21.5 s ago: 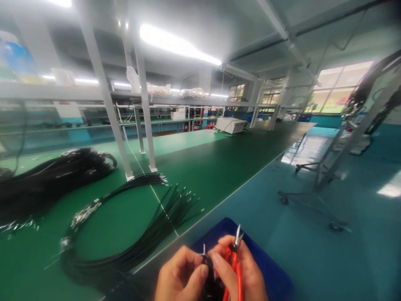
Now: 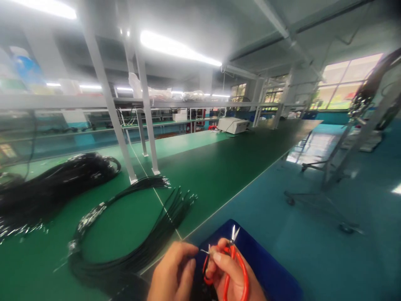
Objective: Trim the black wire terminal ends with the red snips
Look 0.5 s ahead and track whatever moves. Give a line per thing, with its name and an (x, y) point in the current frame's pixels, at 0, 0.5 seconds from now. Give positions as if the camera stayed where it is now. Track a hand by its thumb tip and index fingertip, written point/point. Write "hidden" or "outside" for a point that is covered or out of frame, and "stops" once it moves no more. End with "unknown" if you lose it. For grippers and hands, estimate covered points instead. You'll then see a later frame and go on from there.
left hand: (194, 258)/(201, 254) (208, 270)/(201, 269)

